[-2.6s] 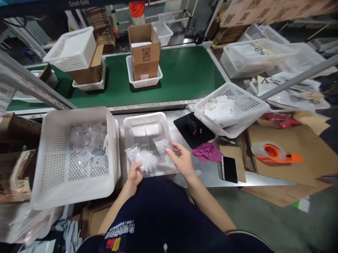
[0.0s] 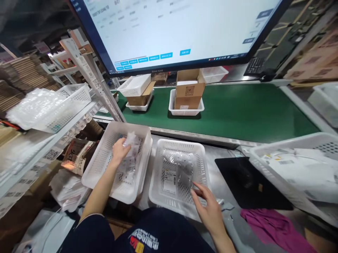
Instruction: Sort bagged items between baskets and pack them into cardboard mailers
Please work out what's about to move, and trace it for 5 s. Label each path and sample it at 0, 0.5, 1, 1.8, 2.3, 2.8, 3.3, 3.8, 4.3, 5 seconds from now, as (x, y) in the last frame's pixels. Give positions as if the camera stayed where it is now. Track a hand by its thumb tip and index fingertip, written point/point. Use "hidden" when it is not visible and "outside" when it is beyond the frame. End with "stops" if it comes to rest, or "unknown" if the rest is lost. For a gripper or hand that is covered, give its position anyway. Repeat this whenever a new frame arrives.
bunch of clear bags with white items: (132, 143) (159, 185) (168, 199) (165, 182) (190, 165) hidden hidden hidden hidden hidden
small clear bag with white item: hidden hidden hidden hidden hidden hidden (120, 153) (201, 178) hidden hidden
small clear bag with white item: hidden hidden hidden hidden hidden hidden hidden (135, 160) (125, 146) hidden
left hand: (130, 146)/(128, 143) (157, 183)/(156, 173) (168, 189)/(164, 183) (161, 175)/(162, 169) (142, 163)/(142, 150) unknown

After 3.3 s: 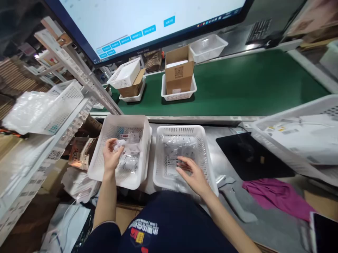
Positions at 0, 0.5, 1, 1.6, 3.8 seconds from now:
small clear bag with white item: (119, 145) (200, 157) hidden hidden hidden
small clear bag with white item: hidden (134, 150) (122, 139) hidden hidden
flat bag with red-edged label: (131, 137) (131, 137) (131, 137) (131, 140) (172, 145)
black smartphone: (326, 234) (326, 234) (326, 234) (326, 234) outside
left hand: (123, 146)/(117, 141) (139, 150)/(139, 141) (128, 141)/(127, 143) (138, 149)/(139, 146) (164, 169)/(166, 160)
right hand: (175, 168)/(175, 158) (190, 156)/(195, 148) (193, 163)/(205, 152) (197, 173)/(203, 163) (310, 232)/outside

